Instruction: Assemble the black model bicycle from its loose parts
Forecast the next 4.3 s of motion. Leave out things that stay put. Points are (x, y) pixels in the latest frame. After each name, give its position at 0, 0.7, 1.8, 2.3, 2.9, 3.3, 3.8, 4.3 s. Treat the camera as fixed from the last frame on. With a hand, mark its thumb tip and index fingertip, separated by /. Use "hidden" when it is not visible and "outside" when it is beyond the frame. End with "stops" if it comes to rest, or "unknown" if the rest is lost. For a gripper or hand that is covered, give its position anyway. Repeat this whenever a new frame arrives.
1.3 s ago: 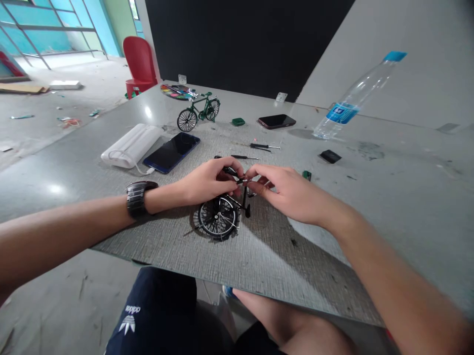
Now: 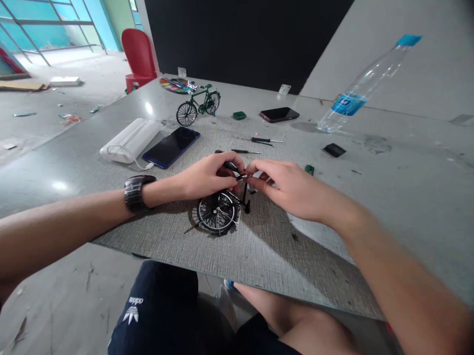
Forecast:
black model bicycle: (227, 194) (230, 191) hidden (240, 156) (227, 140) (231, 160) (234, 156) (240, 163)
small silver handlebar: (245, 176) (250, 162) (280, 129) (302, 117) (283, 125) (264, 135) (279, 132) (280, 131)
left hand: (237, 184)/(243, 174) (247, 169)/(245, 170) unknown
right hand: (248, 178)/(245, 184) (256, 162)/(248, 163) (278, 136)/(273, 128) (301, 126)/(298, 114) (277, 135)/(275, 122) (258, 144)/(261, 135) (270, 136)/(273, 126) (274, 134)/(273, 124)

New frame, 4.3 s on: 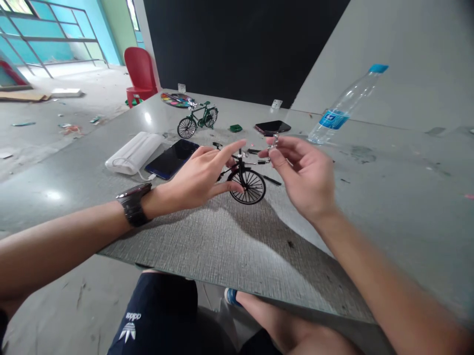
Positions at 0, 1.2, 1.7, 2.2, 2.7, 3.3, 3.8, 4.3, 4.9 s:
small silver handlebar: (272, 147) (258, 158) (250, 160) (247, 164) (250, 170) (250, 168) (251, 169) (257, 157) (252, 160)
left hand: (242, 188)/(247, 143) (246, 199)/(242, 175) (246, 197)/(246, 175) (246, 194)/(245, 174) (247, 194)/(244, 174) (248, 197)/(244, 176) (248, 198)/(246, 175) (247, 195)/(246, 173) (247, 195)/(247, 172)
right hand: (266, 150)/(265, 140) (259, 159)/(254, 149) (258, 161)/(242, 153) (261, 163)/(243, 158) (249, 181)/(240, 163) (252, 176)/(243, 164) (252, 175)/(241, 167) (252, 165)/(249, 160) (254, 164)/(249, 155)

